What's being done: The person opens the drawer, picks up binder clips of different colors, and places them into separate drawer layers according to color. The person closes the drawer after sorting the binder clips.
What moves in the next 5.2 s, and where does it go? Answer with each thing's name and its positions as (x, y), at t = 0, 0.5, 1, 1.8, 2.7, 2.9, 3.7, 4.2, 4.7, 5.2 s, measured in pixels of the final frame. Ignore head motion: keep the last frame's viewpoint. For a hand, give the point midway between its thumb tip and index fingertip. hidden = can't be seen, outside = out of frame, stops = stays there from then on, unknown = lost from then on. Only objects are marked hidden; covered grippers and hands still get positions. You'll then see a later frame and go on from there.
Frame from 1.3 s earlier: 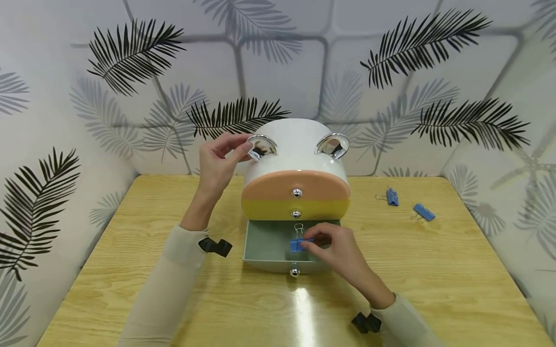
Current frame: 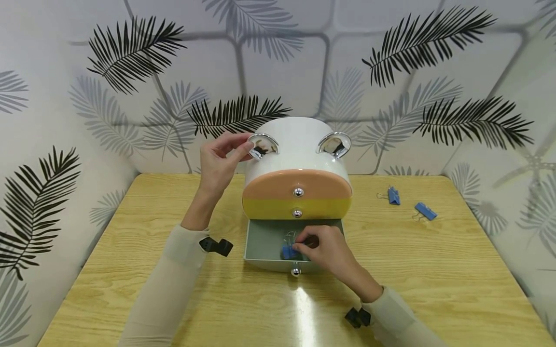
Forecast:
right hand: (295, 240) (300, 237) (321, 231) (367, 218) (406, 202) (409, 200) (414, 202) (413, 206) (413, 206) (416, 202)

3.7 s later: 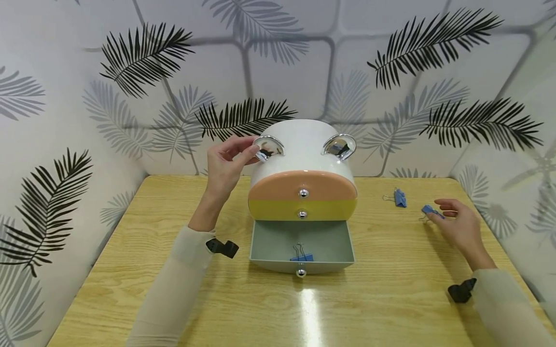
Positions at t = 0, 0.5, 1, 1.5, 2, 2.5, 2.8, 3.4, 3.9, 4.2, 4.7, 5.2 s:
blue binder clip: (432, 213) (432, 213) (431, 212) (433, 207) (426, 210) (416, 212) (408, 214) (394, 220) (380, 226) (373, 225) (350, 224) (333, 228)
right hand: (420, 204) (419, 208) (419, 208) (422, 204) (418, 207) (410, 210) (405, 213) (392, 219) (379, 225) (373, 225) (352, 224) (336, 229)

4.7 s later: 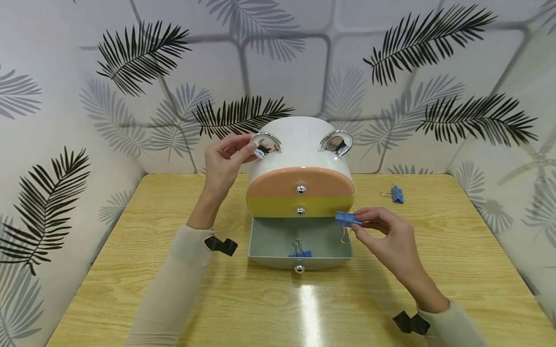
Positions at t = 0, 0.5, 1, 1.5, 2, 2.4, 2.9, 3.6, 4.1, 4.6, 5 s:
blue binder clip: (347, 220) (330, 224) (321, 230) (319, 234) (313, 241) (304, 242) stops
right hand: (349, 220) (333, 225) (325, 229) (324, 232) (322, 232) (324, 231) (343, 222) (366, 213) (377, 205) (387, 195) (390, 190)

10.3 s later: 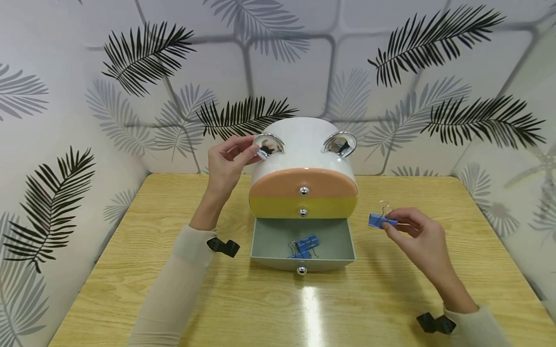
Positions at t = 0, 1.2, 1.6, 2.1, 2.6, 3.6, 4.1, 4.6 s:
blue binder clip: (381, 222) (346, 234) (335, 237) (326, 240) (324, 245) (316, 249) stops
right hand: (378, 219) (347, 229) (336, 232) (329, 234) (326, 238) (330, 244) (318, 264) (304, 271)

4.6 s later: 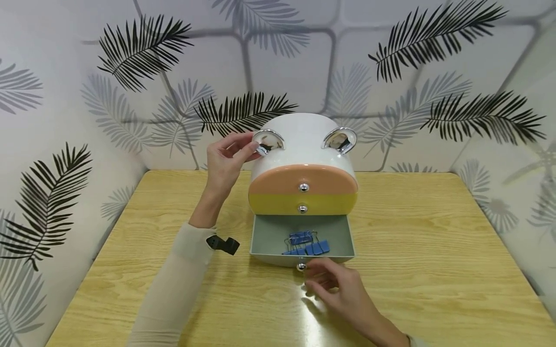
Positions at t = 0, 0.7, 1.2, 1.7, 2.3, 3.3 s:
green drawer with silver knob: (301, 244) (302, 243) (302, 237) (301, 231) (301, 224) (298, 220)
right hand: (304, 268) (300, 260) (300, 251) (299, 238) (298, 228) (298, 221)

